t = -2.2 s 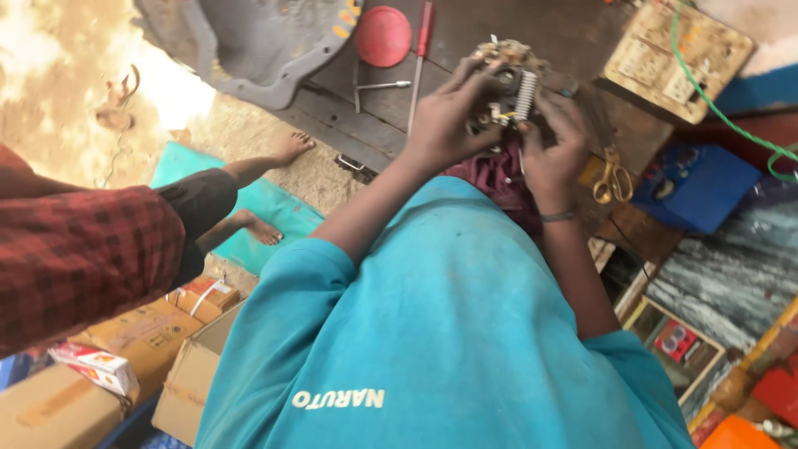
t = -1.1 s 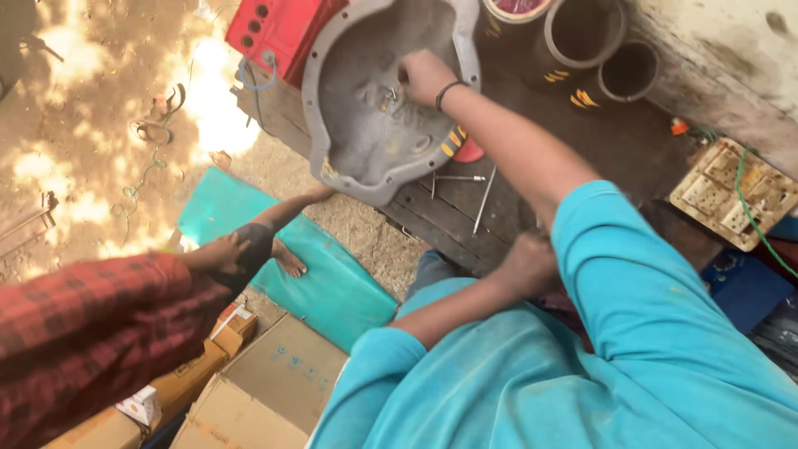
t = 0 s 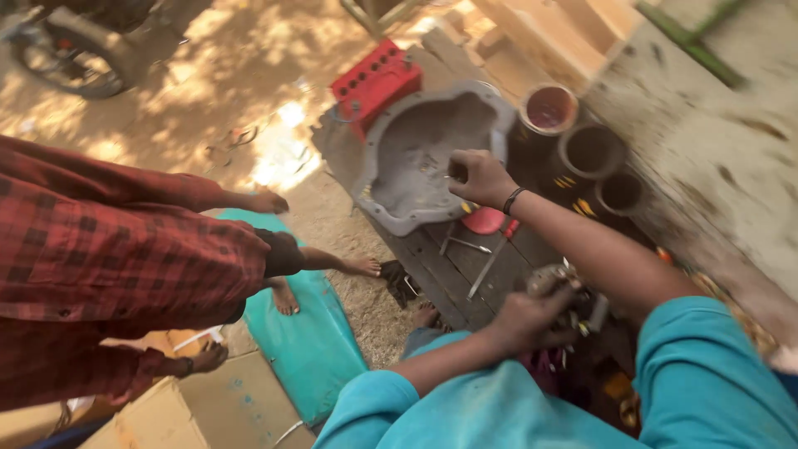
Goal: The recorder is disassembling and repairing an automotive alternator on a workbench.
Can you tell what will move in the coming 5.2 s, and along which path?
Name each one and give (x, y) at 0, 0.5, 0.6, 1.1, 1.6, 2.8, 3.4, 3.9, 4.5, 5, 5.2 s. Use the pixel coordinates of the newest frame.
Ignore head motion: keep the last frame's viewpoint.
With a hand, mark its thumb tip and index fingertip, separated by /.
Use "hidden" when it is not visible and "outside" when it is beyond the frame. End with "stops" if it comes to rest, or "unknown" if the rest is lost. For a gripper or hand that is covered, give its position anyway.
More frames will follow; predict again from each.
metal alternator with finned regulator: (567, 303) (649, 329) (652, 321) (709, 365) (716, 369) (715, 373) (712, 368) (706, 360) (703, 359) (698, 354) (691, 351)
small screw: (449, 177) (621, 359) (659, 399) (655, 359) (661, 359) (666, 368) (672, 369) (672, 367) (668, 363) stops
left hand: (577, 337)/(582, 286) (609, 347)/(632, 313) (615, 343)/(626, 314) (653, 359)/(666, 339) (659, 362)/(673, 341) (656, 370)/(676, 349) (657, 368)/(677, 344) (655, 364)/(671, 339) (657, 363)/(670, 339) (650, 357)/(667, 336) (650, 357)/(664, 337)
right hand: (452, 179)/(456, 170) (702, 406)/(704, 408) (673, 410)/(675, 410) (658, 367)/(659, 362) (663, 368)/(664, 366) (666, 372)/(665, 373) (678, 373)/(669, 378) (676, 373)/(674, 377) (674, 367)/(672, 372) stops

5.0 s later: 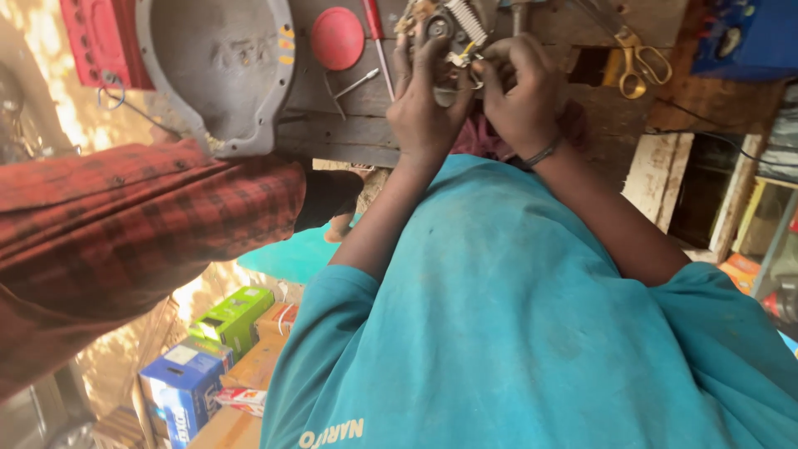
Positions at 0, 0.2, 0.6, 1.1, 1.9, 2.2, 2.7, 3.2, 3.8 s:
metal alternator with finned regulator: (446, 30) (444, 35) (445, 40) (444, 39) (444, 35) (443, 38) (445, 40) (452, 49) (452, 49)
short T-handle socket wrench: (353, 86) (353, 86) (353, 86) (353, 86) (353, 86) (353, 86) (353, 86) (352, 78) (357, 117)
left hand: (460, 68)/(437, 36) (461, 68)/(439, 38) (462, 69)/(438, 39) (461, 72)/(438, 40) (461, 68)/(436, 37) (459, 70)/(436, 39) (445, 88)/(417, 54) (348, 92)/(338, 76) (371, 123)/(363, 124)
right hand: (477, 59)/(489, 57) (477, 52)/(486, 58) (474, 59)/(490, 63) (475, 59)/(489, 67) (475, 60)/(485, 57) (476, 60)/(486, 57) (486, 68)/(497, 62) (520, 81)/(526, 74) (529, 132)/(532, 104)

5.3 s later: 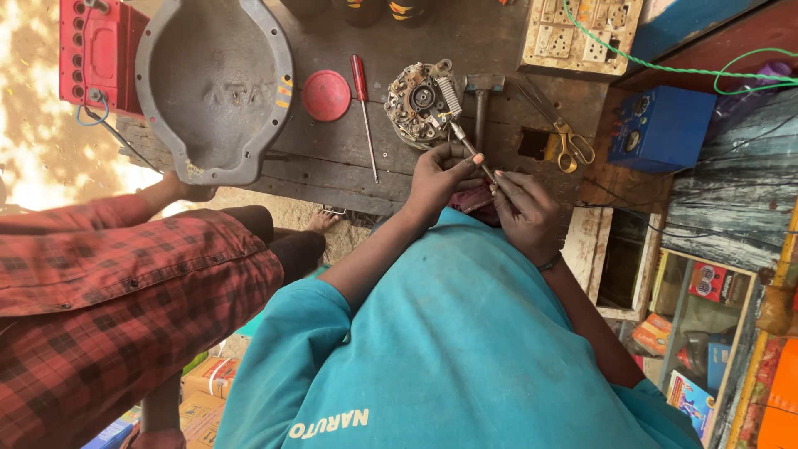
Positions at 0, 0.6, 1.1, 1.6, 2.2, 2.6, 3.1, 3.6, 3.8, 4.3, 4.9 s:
left hand: (477, 156)/(475, 157) (472, 148)/(478, 142) (471, 147)/(479, 141) (470, 144)/(478, 148) (469, 144)/(479, 147) (470, 144)/(479, 148) (463, 141)/(473, 143) (463, 139)/(473, 142) (463, 136)/(471, 142) stops
right hand: (496, 189)/(498, 172) (497, 184)/(502, 169) (493, 189)/(502, 171) (501, 183)/(524, 160) (500, 179)/(512, 162) (510, 173)/(517, 163) (512, 165)/(520, 158) (502, 181)/(521, 158) (489, 173)/(503, 154) (493, 178)/(505, 157) (489, 174)/(500, 152)

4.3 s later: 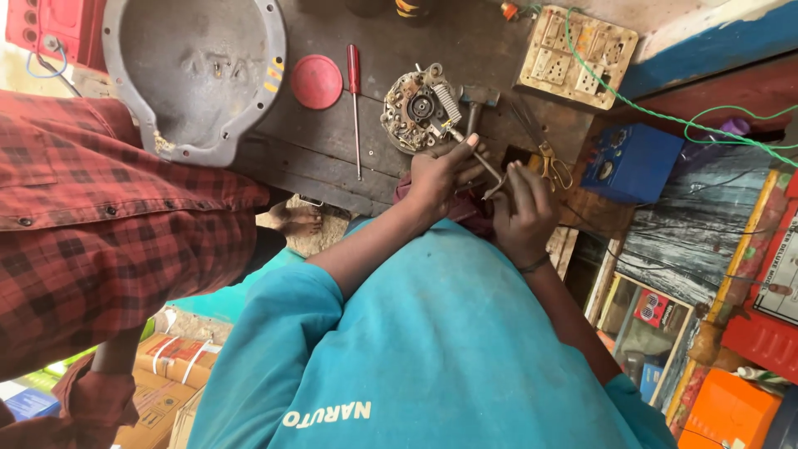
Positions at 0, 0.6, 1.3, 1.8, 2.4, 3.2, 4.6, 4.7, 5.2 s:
metal alternator with finned regulator: (420, 111) (420, 111) (420, 111) (436, 93) (435, 94) (431, 95) (450, 92) (445, 95) (441, 100)
short T-handle socket wrench: (481, 160) (480, 157) (470, 166) (470, 167) (470, 166) (465, 168) (485, 159) (485, 156) (479, 159)
left hand: (471, 140)/(478, 145) (468, 136)/(474, 140) (463, 138)/(471, 148) (471, 139)/(475, 153) (472, 140)/(474, 157) (464, 145)/(468, 152) (476, 82)/(466, 38) (476, 103)/(469, 60) (476, 107)/(462, 63)
right hand: (502, 181)/(516, 162) (497, 177)/(512, 157) (487, 95)/(482, 92) (458, 93)/(457, 70) (458, 98)/(458, 62) (460, 104)/(454, 67) (496, 182)/(496, 162) (495, 181)/(496, 160) (490, 185)/(495, 166)

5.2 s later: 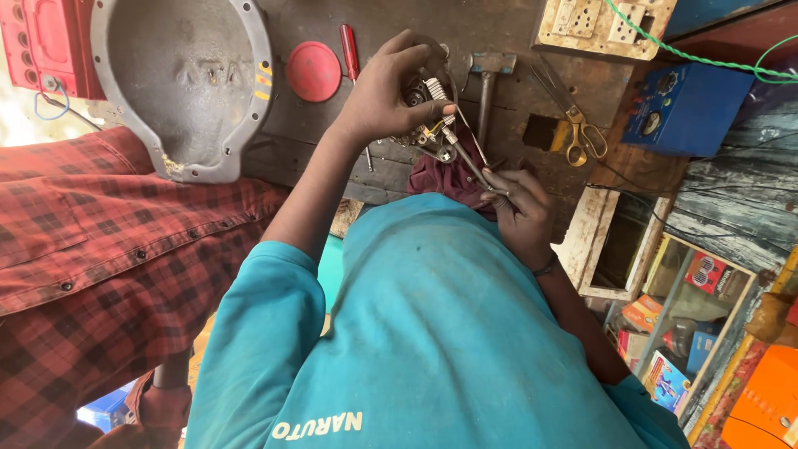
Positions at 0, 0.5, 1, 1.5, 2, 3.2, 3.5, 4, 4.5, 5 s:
short T-handle socket wrench: (470, 162) (472, 161) (479, 158) (488, 157) (491, 149) (490, 148) (487, 143) (469, 151) (470, 137) (469, 136)
left hand: (456, 110)/(437, 60) (447, 100)/(437, 76) (447, 98)/(434, 65) (449, 93)/(432, 67) (449, 94)/(429, 71) (444, 92)/(425, 75) (445, 89)/(428, 75) (437, 78)/(419, 63) (429, 70)/(409, 62) (423, 66)/(407, 65)
right hand: (485, 189)/(487, 168) (489, 187)/(491, 170) (497, 178)/(524, 171) (513, 167)/(519, 158) (514, 169)/(520, 139) (518, 166)/(522, 148) (517, 162)/(513, 139) (494, 167)/(492, 163) (490, 158)/(498, 150) (498, 141)/(486, 157)

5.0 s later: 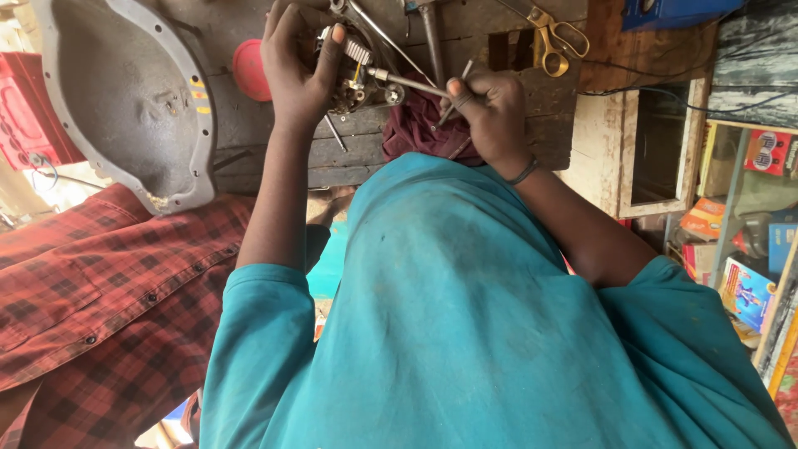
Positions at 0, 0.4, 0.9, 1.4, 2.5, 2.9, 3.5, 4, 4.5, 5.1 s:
metal alternator with finned regulator: (348, 62) (347, 67) (347, 67) (348, 68) (356, 60) (349, 70) (336, 65) (355, 93) (355, 93) (370, 65)
short T-handle socket wrench: (419, 86) (419, 89) (418, 93) (421, 94) (425, 79) (410, 101) (452, 90) (479, 97) (466, 82) hidden
left hand: (341, 25)/(327, 31) (336, 28)/(325, 27) (342, 31)/(330, 30) (325, 24)/(327, 19) (303, 45)/(313, 28) (282, 31)/(335, 22) outside/(336, 16) outside (207, 88)/(242, 82) (361, 108)/(351, 105)
right hand: (449, 80)/(446, 102) (456, 87)/(453, 99) (454, 106)/(447, 88) (458, 108)/(441, 89) (452, 97)/(449, 75) (417, 115)/(399, 89) (465, 112)/(448, 70) (469, 136)/(473, 84) (452, 130)/(446, 97) (381, 54)/(367, 51)

